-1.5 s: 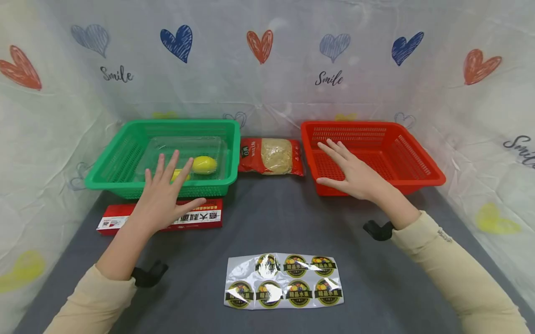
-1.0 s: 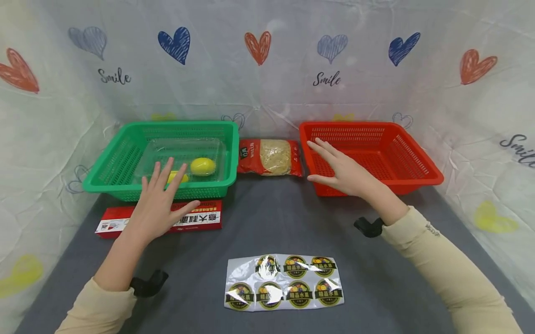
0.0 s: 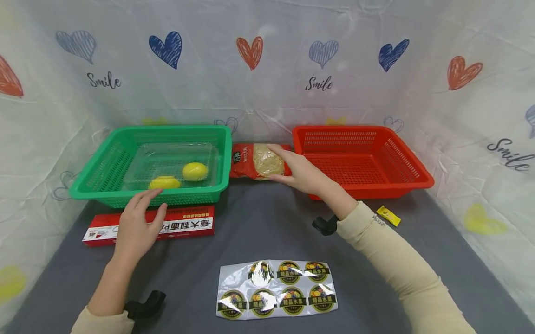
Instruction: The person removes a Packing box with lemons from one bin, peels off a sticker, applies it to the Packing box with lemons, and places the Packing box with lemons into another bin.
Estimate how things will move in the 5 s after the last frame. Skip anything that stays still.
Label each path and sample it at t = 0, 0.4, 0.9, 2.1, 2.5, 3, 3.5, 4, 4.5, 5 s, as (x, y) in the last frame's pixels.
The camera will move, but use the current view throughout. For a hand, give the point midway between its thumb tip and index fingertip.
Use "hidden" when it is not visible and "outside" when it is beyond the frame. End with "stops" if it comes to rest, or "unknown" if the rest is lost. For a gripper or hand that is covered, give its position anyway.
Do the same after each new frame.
left hand: (162, 199) (157, 202) (157, 205) (154, 193) (151, 191) stops
right hand: (266, 163) (252, 164) (237, 167) (209, 171) (204, 172) (197, 174) (189, 165) (195, 159) stops

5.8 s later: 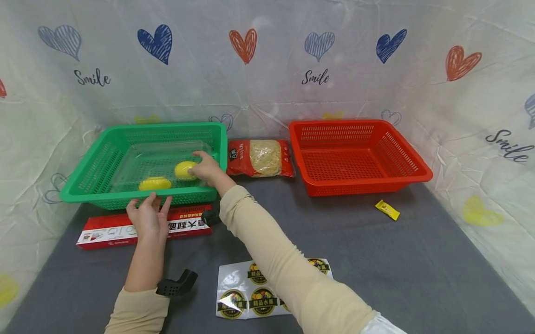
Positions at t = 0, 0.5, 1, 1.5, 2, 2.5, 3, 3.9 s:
clear plastic box with lemons: (162, 165) (162, 164) (159, 160) (162, 157) (169, 151) (179, 153) (197, 156) (231, 177)
right hand: (188, 162) (187, 161) (187, 153) (193, 147) (204, 140) (219, 140) (240, 143) (275, 163)

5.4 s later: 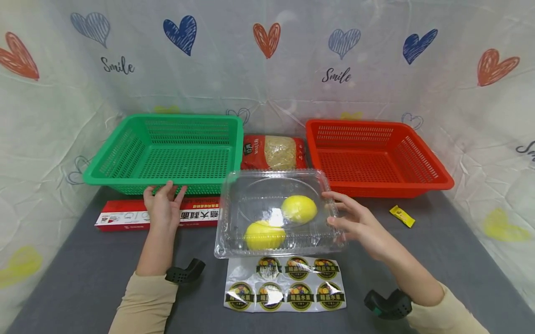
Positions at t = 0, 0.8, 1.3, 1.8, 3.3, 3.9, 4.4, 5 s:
clear plastic box with lemons: (278, 213) (277, 226) (279, 220) (278, 215) (276, 207) stops
left hand: (161, 180) (162, 180) (162, 181) (161, 180) (162, 180) (158, 179) (164, 183) (191, 213)
right hand: (323, 206) (319, 219) (319, 215) (317, 212) (314, 203) (313, 202) (326, 205) (324, 225)

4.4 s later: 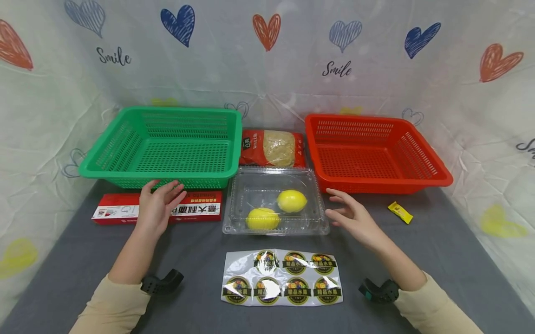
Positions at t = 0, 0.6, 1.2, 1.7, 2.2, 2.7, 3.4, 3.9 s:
left hand: (161, 178) (189, 208) (217, 247) (239, 265) (249, 270) stops
right hand: (325, 202) (323, 221) (292, 253) (275, 259) (263, 258) (260, 256) (259, 259) (265, 262)

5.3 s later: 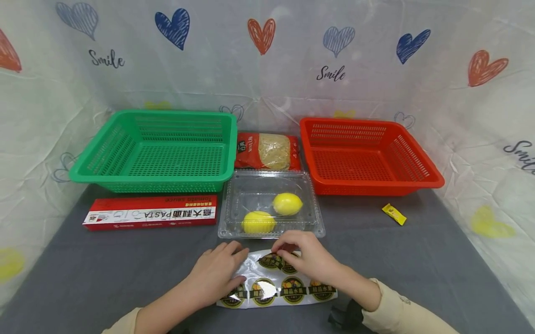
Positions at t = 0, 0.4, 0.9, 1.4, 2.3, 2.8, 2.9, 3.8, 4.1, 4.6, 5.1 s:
round black and gold sticker: (269, 260) (272, 255) (273, 249) (274, 230) (273, 194) stops
left hand: (246, 266) (255, 257) (262, 247) (260, 229) (261, 194) (261, 194) (261, 194) (260, 196) (260, 197) stops
right hand: (273, 254) (276, 249) (277, 241) (284, 231) (281, 194) (279, 193) (279, 194) (278, 196) stops

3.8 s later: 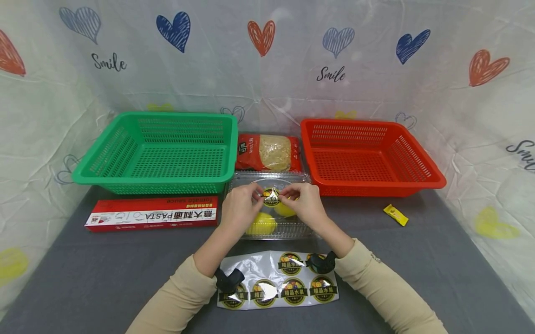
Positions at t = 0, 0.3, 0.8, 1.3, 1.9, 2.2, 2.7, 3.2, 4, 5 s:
clear plastic box with lemons: (273, 206) (273, 206) (273, 206) (273, 206) (273, 206) (273, 206) (273, 206) (272, 206) (273, 210) (277, 225)
round black and gold sticker: (271, 197) (272, 197) (272, 198) (272, 197) (271, 196) (271, 196) (271, 196) (271, 196) (271, 200) (275, 213)
left hand: (260, 197) (260, 198) (261, 201) (261, 202) (243, 195) (234, 193) (230, 196) (233, 193) (230, 197) (230, 209)
right hand: (278, 197) (278, 197) (277, 199) (277, 199) (304, 189) (317, 188) (349, 187) (372, 188) (381, 181) (380, 181)

